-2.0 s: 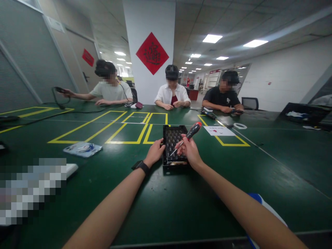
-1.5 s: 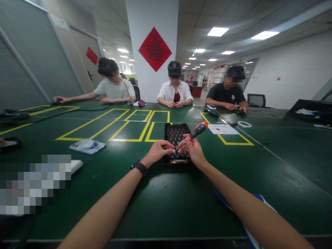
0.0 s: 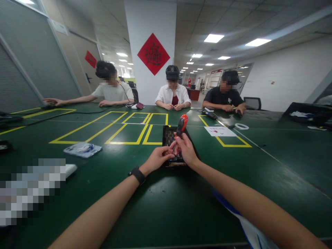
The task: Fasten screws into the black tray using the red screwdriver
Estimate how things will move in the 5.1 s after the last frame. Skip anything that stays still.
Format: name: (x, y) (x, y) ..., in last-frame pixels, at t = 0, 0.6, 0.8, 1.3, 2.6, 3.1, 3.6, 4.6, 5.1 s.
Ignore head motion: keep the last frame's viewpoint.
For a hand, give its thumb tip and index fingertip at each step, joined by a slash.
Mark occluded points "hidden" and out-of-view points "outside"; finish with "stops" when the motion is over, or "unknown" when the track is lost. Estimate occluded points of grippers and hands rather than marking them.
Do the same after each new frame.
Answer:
red and black screwdriver: (180, 131) (183, 134) (186, 136) (187, 135) (186, 135) (185, 136) (184, 134) stops
right hand: (179, 138)/(175, 134) (181, 142)/(180, 140) (182, 143)/(180, 140) (185, 141)/(180, 139) (183, 142)/(178, 139) (184, 142)/(180, 138) (183, 141)/(180, 139) (183, 142)/(177, 138) (182, 143)/(177, 138)

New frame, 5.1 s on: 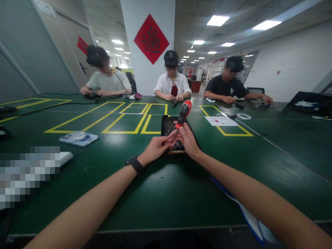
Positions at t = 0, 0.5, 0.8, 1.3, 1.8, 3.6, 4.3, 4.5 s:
red and black screwdriver: (181, 119) (183, 119) (183, 119) (182, 119) (183, 118) (193, 129) stops
left hand: (174, 145)/(174, 145) (174, 145)/(172, 144) (174, 145)/(173, 144) (174, 145)/(173, 142) (176, 146)/(173, 144) (161, 133)/(162, 128) stops
right hand: (181, 128)/(176, 124) (180, 128)/(176, 124) (181, 127)/(176, 124) (181, 128)/(174, 123) (181, 127)/(177, 123) (194, 130)/(195, 131) (174, 130)/(174, 130) (171, 131)/(172, 132)

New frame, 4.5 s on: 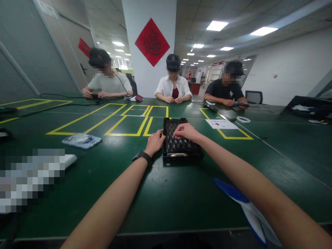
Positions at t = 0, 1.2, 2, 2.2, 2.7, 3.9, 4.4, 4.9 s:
red and black screwdriver: (194, 131) (194, 131) (194, 131) (194, 131) (194, 131) (195, 134) (195, 128) (197, 120)
left hand: (164, 136)/(164, 130) (164, 136)/(164, 130) (164, 136)/(164, 130) (164, 136)/(164, 130) (164, 136)/(164, 130) (161, 136)/(161, 131) (161, 136)/(161, 132) (179, 138)/(177, 137)
right hand: (174, 134)/(174, 135) (182, 151)/(182, 151) (181, 150)/(181, 151) (183, 148)/(180, 148) (185, 152)/(181, 150) (194, 138)/(196, 134) unknown

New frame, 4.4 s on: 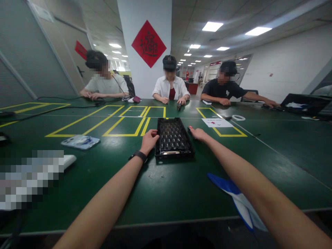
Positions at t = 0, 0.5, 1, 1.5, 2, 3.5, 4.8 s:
red and black screwdriver: (191, 127) (191, 119) (188, 118) (192, 120) (192, 120) (190, 121) (187, 120)
left hand: (158, 136)/(158, 131) (174, 136)/(173, 136) (179, 142)/(178, 142) (180, 139)/(179, 141) (177, 135)/(180, 140) (180, 145)/(176, 144) (179, 144)/(176, 144)

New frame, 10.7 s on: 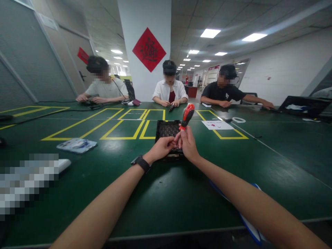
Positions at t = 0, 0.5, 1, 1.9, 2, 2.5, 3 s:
red and black screwdriver: (186, 120) (186, 120) (190, 127) (185, 131) (186, 131) (195, 130) (196, 129)
left hand: (177, 146)/(178, 146) (177, 146)/(178, 148) (169, 138)/(172, 136) (162, 140)/(167, 138) (162, 140)/(167, 138) (167, 141)/(168, 138) (169, 141)/(169, 139)
right hand: (183, 131)/(179, 126) (184, 130)/(180, 127) (183, 129)/(182, 128) (179, 133)/(179, 131) (182, 131)/(181, 130) (190, 128)/(188, 133) (190, 129)/(189, 132)

